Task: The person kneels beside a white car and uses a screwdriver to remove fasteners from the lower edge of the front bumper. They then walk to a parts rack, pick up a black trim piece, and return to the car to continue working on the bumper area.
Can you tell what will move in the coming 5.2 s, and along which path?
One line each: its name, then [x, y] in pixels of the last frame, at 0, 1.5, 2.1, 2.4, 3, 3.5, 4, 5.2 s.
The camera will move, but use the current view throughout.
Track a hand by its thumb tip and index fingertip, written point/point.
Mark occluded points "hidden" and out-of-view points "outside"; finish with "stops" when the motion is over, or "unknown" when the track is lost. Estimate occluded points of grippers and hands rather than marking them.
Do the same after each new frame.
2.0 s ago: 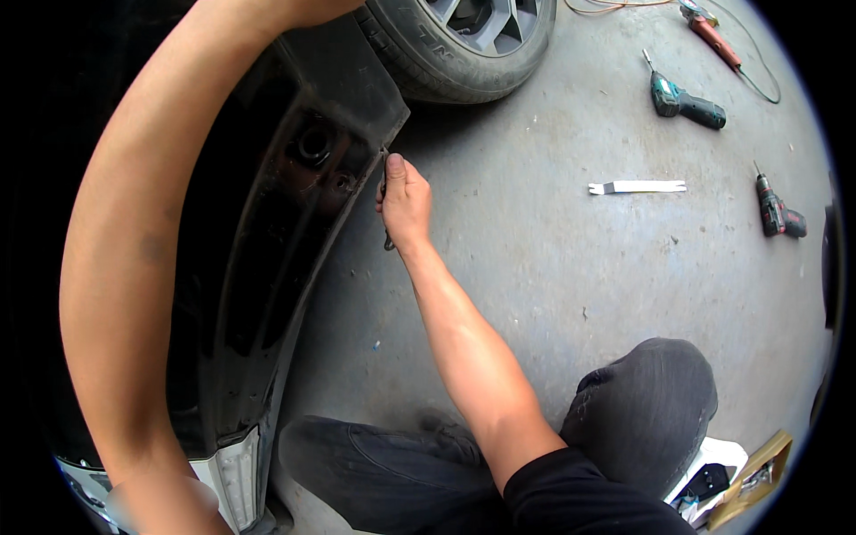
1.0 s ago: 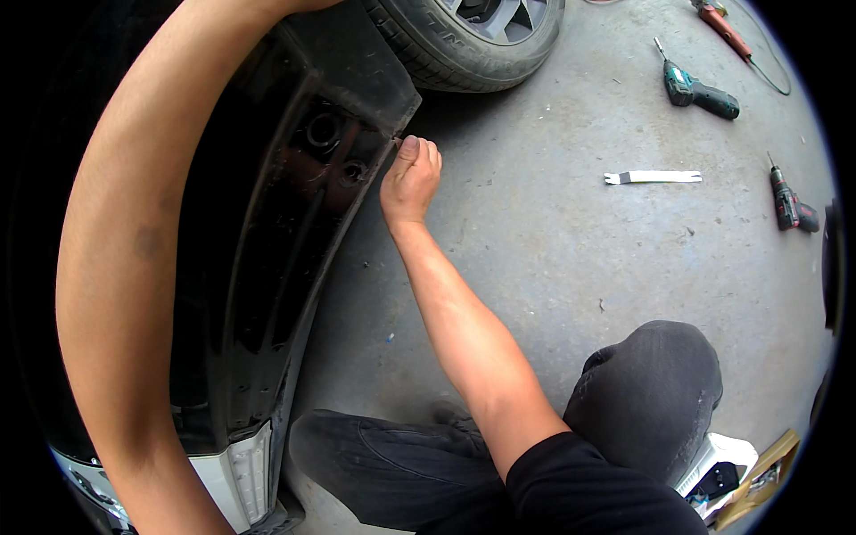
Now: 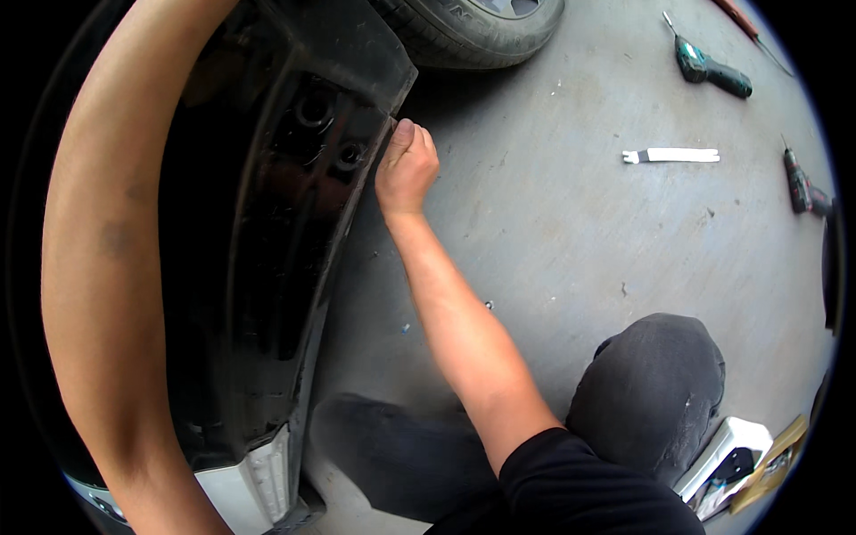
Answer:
black folding utility knife: [395, 126] [425, 168] [426, 167] [424, 168] [421, 172] [419, 178] [416, 191] [417, 173]
right hand: [402, 122]/[395, 133] [445, 108]/[421, 129] [443, 109]/[422, 133] [439, 110]/[421, 133] [434, 114]/[415, 131] [434, 120]/[412, 138] [433, 142]/[409, 155] [432, 119]/[410, 138]

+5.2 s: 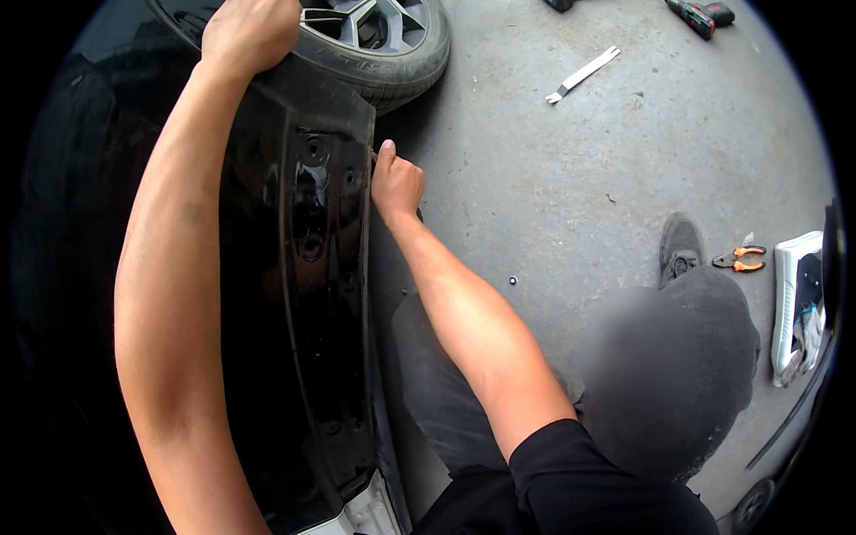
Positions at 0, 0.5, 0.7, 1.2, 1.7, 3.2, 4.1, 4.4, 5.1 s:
black folding utility knife: [397, 187] [391, 206] [392, 215] [398, 203] [393, 183] [393, 185] [402, 185] [408, 190] [407, 194]
left hand: [278, 17]/[284, 19] [270, 29]/[272, 34] [269, 31]/[272, 34] [272, 27]/[274, 31] stops
right hand: [388, 142]/[382, 167] [380, 160]/[376, 186] [379, 171]/[376, 196] [393, 160]/[384, 180] [390, 142]/[379, 165] [388, 144]/[379, 168] [384, 136]/[384, 163] [383, 141]/[386, 166] [398, 151]/[390, 172]

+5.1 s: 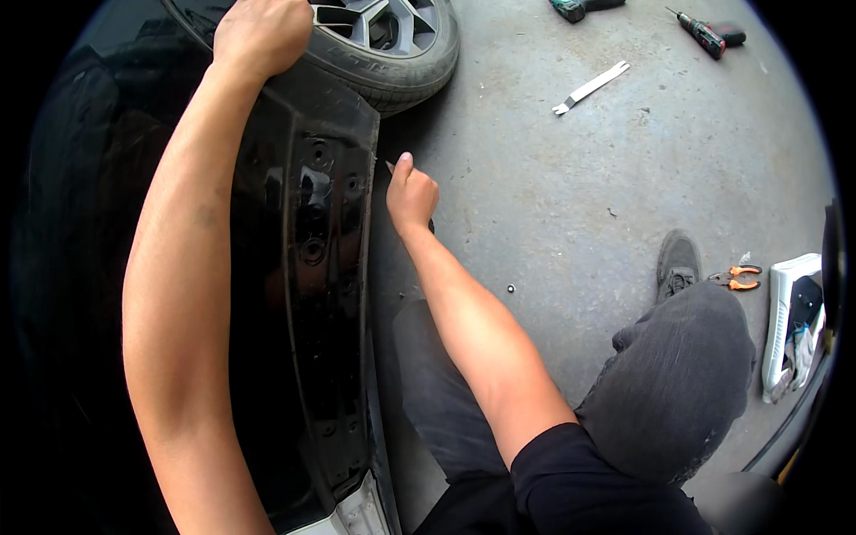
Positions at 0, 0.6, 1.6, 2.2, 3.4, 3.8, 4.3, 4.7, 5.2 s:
black folding utility knife: [411, 198] [409, 189] [410, 206] [411, 193] [407, 192] [405, 208] [493, 249] [546, 261] [546, 261]
right hand: [404, 155]/[395, 175] [394, 141]/[391, 167] [402, 162]/[393, 181] [393, 146]/[392, 170] [394, 147]/[389, 172] [387, 163]/[385, 189] [478, 204]/[479, 227] [437, 160]/[436, 138] [385, 158]/[383, 156]

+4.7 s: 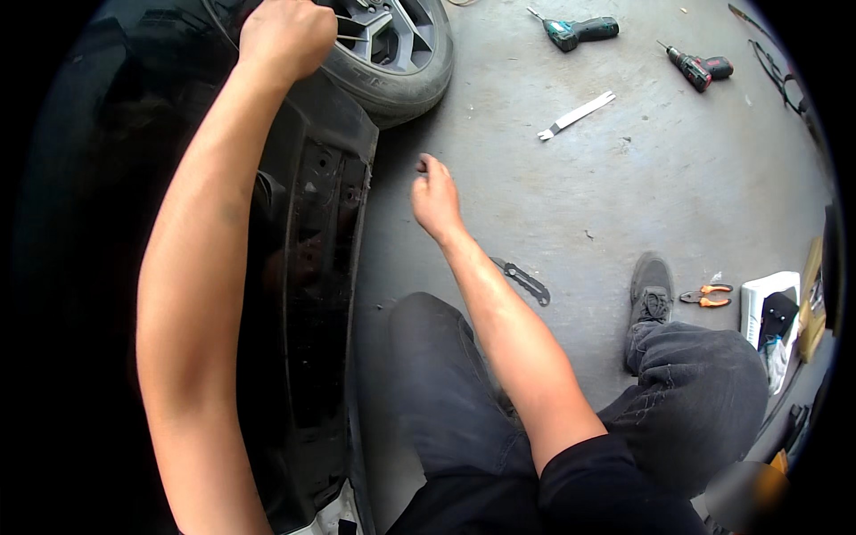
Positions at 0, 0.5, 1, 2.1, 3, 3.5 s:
thin metal pick tool: [350, 37] [349, 39] [347, 37] [331, 48] [318, 52] [319, 52]
left hand: [313, 28]/[306, 38] [310, 29]/[305, 37] [310, 32]/[299, 41] [295, 41]/[292, 46] [283, 48]/[281, 55] [287, 47]/[283, 52]
right hand: [424, 179]/[425, 157] [376, 174]/[375, 173] [372, 181]/[369, 185] [357, 203]/[359, 202] [356, 203]/[353, 206] [350, 201]/[354, 202]

